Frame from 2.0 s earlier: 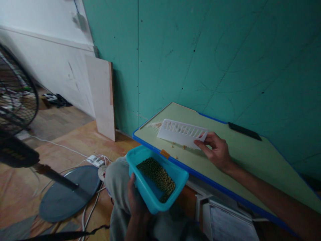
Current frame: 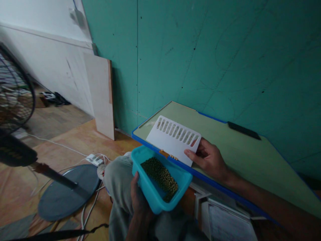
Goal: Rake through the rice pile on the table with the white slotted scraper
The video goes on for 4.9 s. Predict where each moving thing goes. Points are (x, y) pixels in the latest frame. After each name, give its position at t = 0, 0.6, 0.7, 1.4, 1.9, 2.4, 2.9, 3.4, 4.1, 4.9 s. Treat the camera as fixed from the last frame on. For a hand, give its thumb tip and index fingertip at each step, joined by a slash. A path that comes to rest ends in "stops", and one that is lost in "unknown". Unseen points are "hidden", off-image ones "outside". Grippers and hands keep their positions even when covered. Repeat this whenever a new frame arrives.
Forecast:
white slotted scraper: (174, 139) (175, 139) (178, 135) (212, 143) (203, 145) (205, 146) (207, 148) (208, 146) (166, 136) (190, 113)
turquoise plastic tub of beans: (161, 179) (161, 179) (161, 179) (174, 187) (182, 190) (171, 184) (159, 179) (161, 177) (163, 180) (153, 178)
left hand: (142, 172)/(150, 165) (141, 172)/(147, 167) (141, 173)/(147, 166) (156, 182)/(161, 172) (161, 184)/(167, 174) (153, 180)/(161, 171) (138, 175)/(145, 168) (140, 174)/(148, 166) (143, 173)/(150, 166) (134, 176)/(137, 168)
right hand: (185, 152)/(185, 145) (186, 152)/(187, 145) (190, 146)/(192, 141) (224, 150)/(229, 145) (214, 157)/(219, 149) (219, 156)/(223, 148) (222, 153)/(226, 147) (223, 151)/(227, 145) (177, 145)/(180, 140) (198, 117)/(201, 116)

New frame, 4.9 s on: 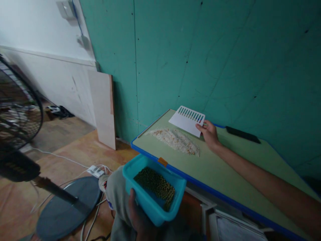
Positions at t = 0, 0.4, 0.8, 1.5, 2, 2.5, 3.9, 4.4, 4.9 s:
white slotted scraper: (188, 120) (182, 121) (179, 123) (179, 121) (179, 122) (177, 125) (190, 138) (192, 139) (193, 140)
turquoise plastic tub of beans: (154, 189) (147, 185) stops
pile of rice mixed with beans: (176, 141) (176, 141) (176, 141) (176, 141) (178, 142) (179, 144) (164, 139) (164, 139) (166, 141)
left hand: (134, 187)/(138, 178) (127, 179)/(132, 172) (127, 181)/(133, 173) (126, 181)/(132, 173) (126, 180)/(131, 173) (126, 180)/(130, 173) (126, 180)/(133, 173) stops
right hand: (195, 124)/(198, 124) (190, 124)/(193, 123) (188, 126)/(190, 124) (189, 126)/(191, 124) (188, 125)/(189, 122) (188, 125)/(187, 122) (203, 138)/(205, 136) (205, 138)/(206, 137) (206, 138)/(207, 137)

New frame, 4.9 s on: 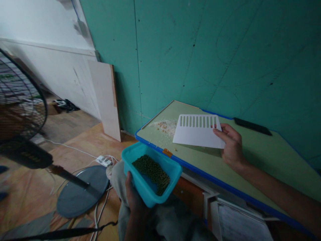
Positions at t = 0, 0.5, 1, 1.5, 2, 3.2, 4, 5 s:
white slotted scraper: (199, 131) (200, 131) (210, 142) (218, 137) (214, 120) (197, 134) (196, 135) (193, 140)
left hand: (131, 169)/(138, 162) (135, 168)/(143, 163) (135, 170)/(143, 165) (136, 169)/(145, 164) (135, 170)/(141, 164) stops
right hand: (213, 129)/(214, 128) (213, 126)/(215, 125) (218, 124)/(218, 121) (225, 118)/(227, 115) (218, 131)/(225, 122) (207, 143)/(213, 140) (207, 145)/(212, 141) (206, 149)/(209, 144)

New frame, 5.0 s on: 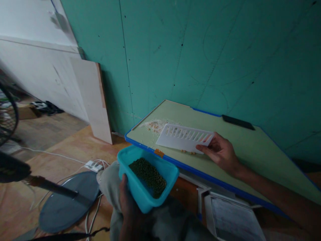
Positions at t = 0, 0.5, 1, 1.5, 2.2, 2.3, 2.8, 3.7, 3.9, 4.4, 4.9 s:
white slotted scraper: (184, 139) (183, 140) (183, 142) (184, 142) (220, 128) (230, 136) (234, 145) (239, 151) (236, 154) (222, 157) (208, 156)
turquoise plastic tub of beans: (147, 177) (161, 181) (169, 185) (168, 184) (170, 184) (172, 185) (172, 184) (173, 184) (172, 185) (172, 184) (166, 181)
pile of rice mixed with beans: (160, 128) (164, 126) (170, 132) stops
left hand: (128, 173)/(134, 166) (144, 180)/(146, 171) (151, 185)/(155, 174) (151, 181)/(159, 171) (154, 183)/(159, 174) (154, 183)/(160, 174) (154, 182)/(158, 173) (155, 182)/(160, 172) (155, 181)/(160, 171) (153, 182)/(160, 171) (147, 181)/(153, 171)
right hand: (196, 147)/(199, 142) (196, 149)/(200, 146) (197, 152)/(199, 149) (197, 154)/(198, 147) (228, 140)/(234, 131) (239, 147)/(244, 138) (244, 157)/(250, 150) (250, 164)/(255, 155) (247, 168)/(252, 159) (234, 172)/(239, 164) (220, 169)/(223, 159)

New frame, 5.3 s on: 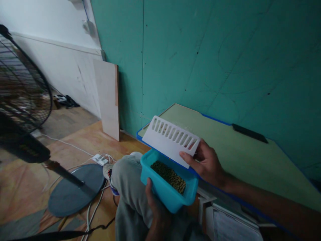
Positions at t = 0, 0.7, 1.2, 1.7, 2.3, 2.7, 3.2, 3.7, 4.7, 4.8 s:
white slotted scraper: (171, 141) (170, 135) (188, 131) (198, 123) (194, 125) (193, 125) (192, 127) (192, 125) (188, 123) (181, 121)
turquoise plastic tub of beans: (169, 180) (168, 180) (154, 176) (155, 177) stops
left hand: (151, 176)/(155, 168) (151, 176)/(156, 168) (139, 173)/(139, 167) (140, 172)/(138, 167) (139, 171)/(140, 167) (140, 171)/(142, 165) (140, 171)/(142, 167) (140, 171)/(144, 166) stops
right hand: (181, 154)/(183, 146) (178, 144)/(180, 138) (196, 140)/(199, 137) (207, 131)/(212, 130) (204, 131)/(208, 130) (204, 133)/(209, 131) (203, 133)/(207, 132) (202, 134)/(207, 133) (195, 132)/(201, 131) (189, 128)/(195, 127)

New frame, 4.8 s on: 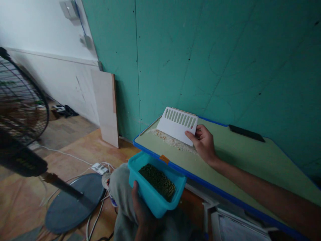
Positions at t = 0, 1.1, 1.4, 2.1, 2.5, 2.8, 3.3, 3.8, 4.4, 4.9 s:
white slotted scraper: (177, 125) (173, 128) (172, 129) (171, 129) (171, 129) (171, 129) (171, 129) (170, 130) stops
right hand: (186, 132)/(191, 130) (181, 134)/(187, 132) (180, 135)/(187, 133) (180, 135)/(186, 133) (179, 135)/(185, 133) (179, 136)/(184, 133) (179, 136)/(184, 134) (178, 138)/(182, 133) stops

